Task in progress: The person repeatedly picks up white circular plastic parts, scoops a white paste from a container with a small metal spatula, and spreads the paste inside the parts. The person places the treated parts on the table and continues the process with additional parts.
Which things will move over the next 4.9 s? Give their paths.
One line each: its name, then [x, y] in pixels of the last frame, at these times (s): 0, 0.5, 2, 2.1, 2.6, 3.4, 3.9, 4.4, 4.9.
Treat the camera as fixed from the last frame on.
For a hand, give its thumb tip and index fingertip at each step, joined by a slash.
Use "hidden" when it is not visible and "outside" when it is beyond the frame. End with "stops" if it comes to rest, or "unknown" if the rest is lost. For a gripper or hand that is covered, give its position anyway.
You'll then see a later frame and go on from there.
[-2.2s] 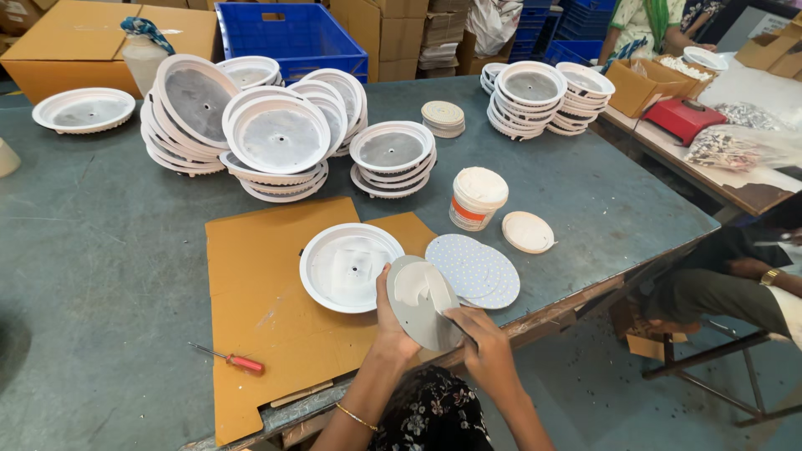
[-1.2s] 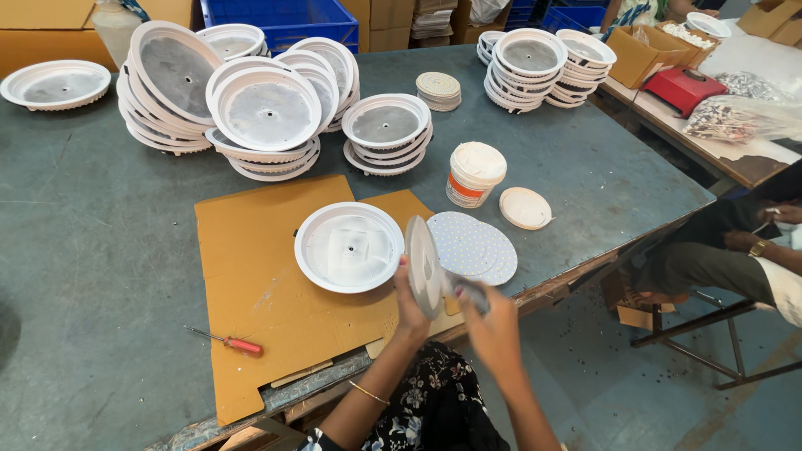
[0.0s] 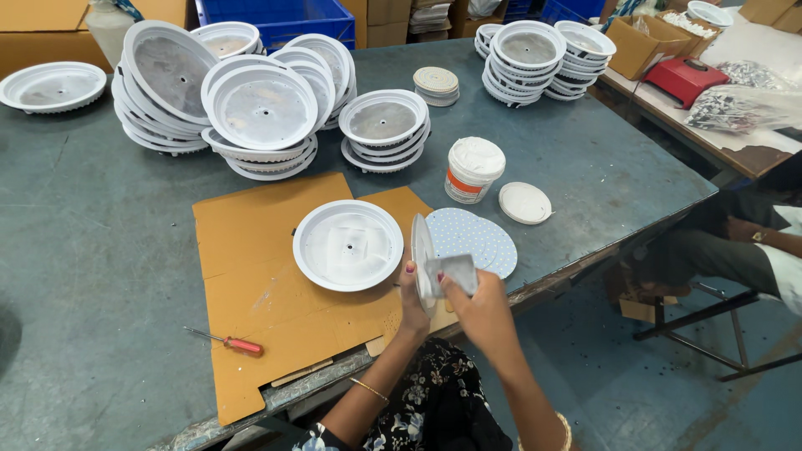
small metal spatula: [452, 273] [434, 314] [464, 297] [458, 296] [433, 277] [404, 321] [448, 262] [454, 264] [456, 263]
flat LED disc with metal back: [422, 263] [421, 268] [421, 269] [422, 269] [426, 278] [407, 284] [351, 230] [350, 247] [215, 284]
white round plastic housing: [348, 246] [348, 246] [348, 246] [348, 246] [348, 246] [348, 246] [348, 246] [351, 244] [221, 280]
left hand: [407, 263]/[436, 251] [385, 252]/[421, 243] [389, 254]/[419, 239] [394, 258]/[422, 244] [393, 256]/[427, 246] [366, 255]/[413, 248] [381, 254]/[364, 215] [311, 248]/[286, 241] [178, 324]/[177, 312]
right hand: [442, 278]/[443, 283] [443, 319]/[421, 295] [458, 298]/[459, 285] [450, 299]/[452, 297] [440, 280]/[419, 260] [413, 331]/[402, 299] [446, 263]/[448, 256] [456, 268]/[456, 258] [456, 264]/[468, 252]

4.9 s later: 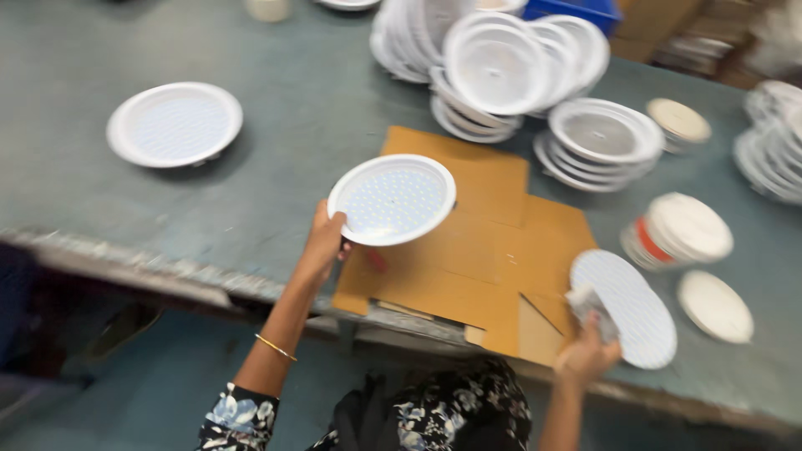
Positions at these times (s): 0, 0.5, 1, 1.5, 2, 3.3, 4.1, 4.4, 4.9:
small metal spatula: [591, 313] [587, 300] [587, 303] [588, 315] [591, 315] [709, 219] [694, 210] [717, 204] [588, 251]
flat LED disc with metal back: [392, 200] [248, 169] [129, 109] [126, 86] hidden hidden hidden hidden hidden
white round plastic housing: [391, 199] [253, 169] [131, 109] [126, 86] hidden hidden hidden hidden hidden
white round plastic housing: [496, 68] [496, 68] [496, 68] [496, 68] [498, 60] [503, 282] [495, 284] [498, 288] [513, 276]
white round housing with LED disc: [175, 124] [175, 124] [33, 76] [93, 37] hidden hidden hidden hidden hidden
left hand: [343, 214]/[344, 204] [218, 187]/[210, 179] [102, 131]/[65, 138] [443, 74]/[436, 71] [463, 45]/[449, 33] [468, 266]/[460, 268] [488, 226]/[487, 234] [498, 236]/[502, 242] [507, 217]/[515, 225]
right hand: [592, 314]/[612, 311] [595, 297]/[618, 293] [589, 303]/[609, 296] [589, 316]/[593, 311] [594, 316]/[590, 308] [709, 225]/[705, 215] [693, 213]/[719, 202] [710, 204]/[728, 197] [590, 254]/[588, 240]

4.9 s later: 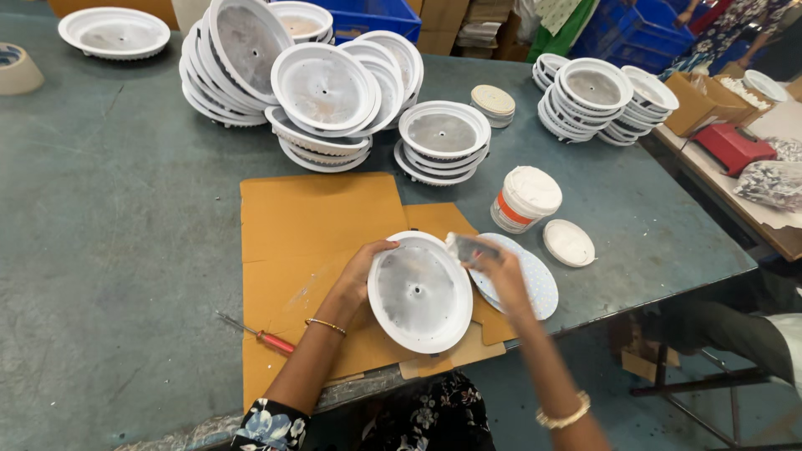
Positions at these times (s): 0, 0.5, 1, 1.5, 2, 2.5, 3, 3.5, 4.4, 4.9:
small metal spatula: [471, 249] [432, 297] [461, 269] [436, 265] [423, 328] [450, 298] [427, 328] [444, 324] [464, 283] [425, 278]
left hand: [393, 243]/[403, 247] [397, 248]/[411, 239] [414, 249]/[424, 230] [418, 248]/[426, 232] [411, 247]/[422, 231] [415, 253]/[421, 232] [418, 257]/[423, 234] [414, 259]/[421, 235] [414, 255]/[419, 234] [412, 249]/[420, 233]
right hand: [474, 252]/[468, 239] [432, 320]/[426, 290] [459, 264]/[460, 277] [431, 271]/[426, 248] [439, 347]/[411, 328] [459, 313]/[449, 292] [426, 331]/[427, 326] [445, 333]/[436, 313] [454, 284]/[462, 293] [420, 285]/[413, 262]

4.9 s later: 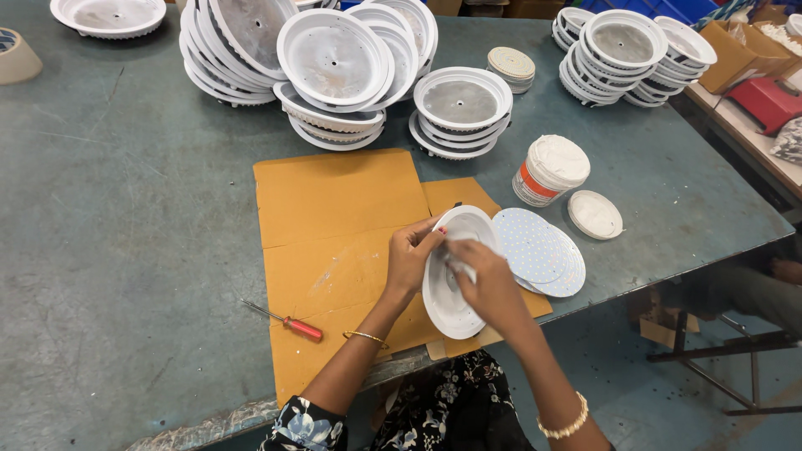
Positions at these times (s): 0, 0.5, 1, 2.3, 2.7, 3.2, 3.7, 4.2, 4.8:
small metal spatula: [457, 262] [479, 249] [477, 297] [496, 253] [473, 311] [446, 281] [496, 277] [528, 284] [580, 158]
white round plastic housing: [460, 272] [461, 271] [460, 269] [459, 269] [460, 270] [461, 269] [462, 270] [448, 268] [442, 270]
left hand: [442, 232]/[449, 214] [441, 231]/[448, 216] [437, 228]/[443, 213] [438, 233]/[445, 214] [440, 232]/[447, 214] [439, 232]/[447, 215] [438, 235]/[446, 216] [413, 223]/[414, 215] [582, 279]/[568, 210]
right hand: [453, 270]/[444, 245] [482, 261]/[468, 242] [479, 301]/[467, 281] [496, 254]/[490, 240] [477, 320]/[473, 299] [458, 298]/[438, 268] [507, 295]/[495, 270] [517, 288]/[517, 281] [588, 164]/[578, 151]

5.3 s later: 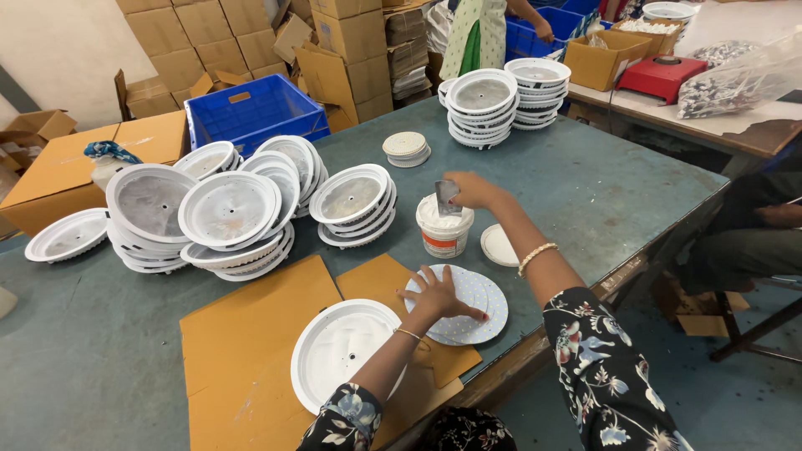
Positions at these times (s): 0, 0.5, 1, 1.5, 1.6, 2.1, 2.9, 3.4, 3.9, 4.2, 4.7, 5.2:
small metal spatula: [447, 197] [438, 199] [442, 200] [446, 199] [440, 203] [411, 209] [288, 332] [322, 282] [336, 289] [349, 285] [316, 303] [300, 367]
flat LED disc with metal back: [446, 301] [374, 290] [294, 298] [307, 306] [309, 305] [320, 308] [335, 305] [342, 304] [350, 304] [344, 306] [349, 311] [351, 318]
left hand: [485, 324]/[444, 266] [349, 285]/[369, 267] [215, 304]/[261, 276] [219, 309]/[271, 281] [218, 310]/[274, 282] [228, 311]/[281, 283] [262, 309]/[289, 296] [279, 309]/[315, 294] [286, 311]/[322, 295] [283, 319]/[310, 285] [285, 316]/[317, 290] [274, 312]/[313, 301]
right hand: [452, 204]/[444, 180] [443, 205]/[437, 183] [442, 202]/[440, 184] [447, 202]/[447, 187] [443, 207]/[440, 187] [405, 213]/[411, 200] [297, 348]/[283, 317] [314, 288]/[319, 276] [328, 297]/[329, 283] [340, 290]/[347, 281] [310, 310]/[305, 288] [313, 368]/[279, 357]

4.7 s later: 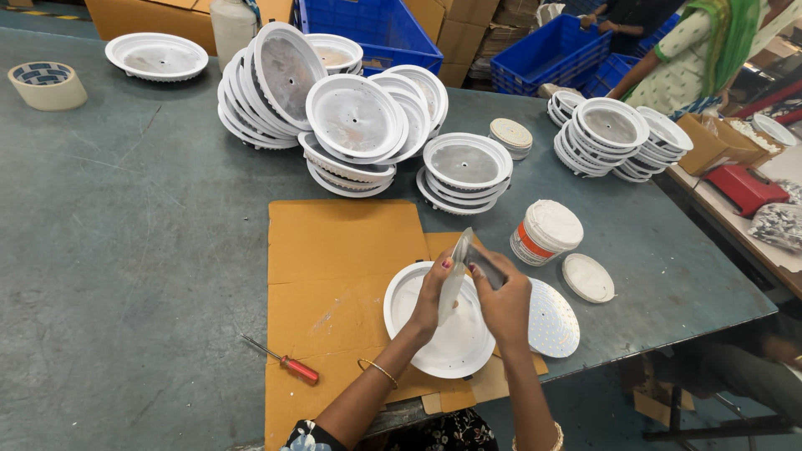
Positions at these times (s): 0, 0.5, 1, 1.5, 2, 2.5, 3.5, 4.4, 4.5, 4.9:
small metal spatula: [482, 264] [454, 317] [481, 285] [481, 298] [464, 304] [476, 273] [485, 303] [473, 324] [482, 333] [484, 299]
left hand: [444, 262]/[460, 247] [420, 250]/[453, 255] [416, 247]/[455, 250] [421, 256]/[446, 256] [442, 266]/[445, 235] [425, 259]/[440, 246] [426, 257]/[459, 256] [419, 252]/[458, 254] [418, 252]/[460, 254] [416, 250]/[451, 247]
right hand: [473, 268]/[475, 245] [460, 323]/[442, 300] [487, 290]/[475, 266] [476, 301]/[479, 295] [457, 301]/[456, 300] [470, 271]/[472, 261] [475, 304]/[467, 288] [473, 326]/[457, 306] [481, 332]/[466, 313] [481, 303]/[470, 284]

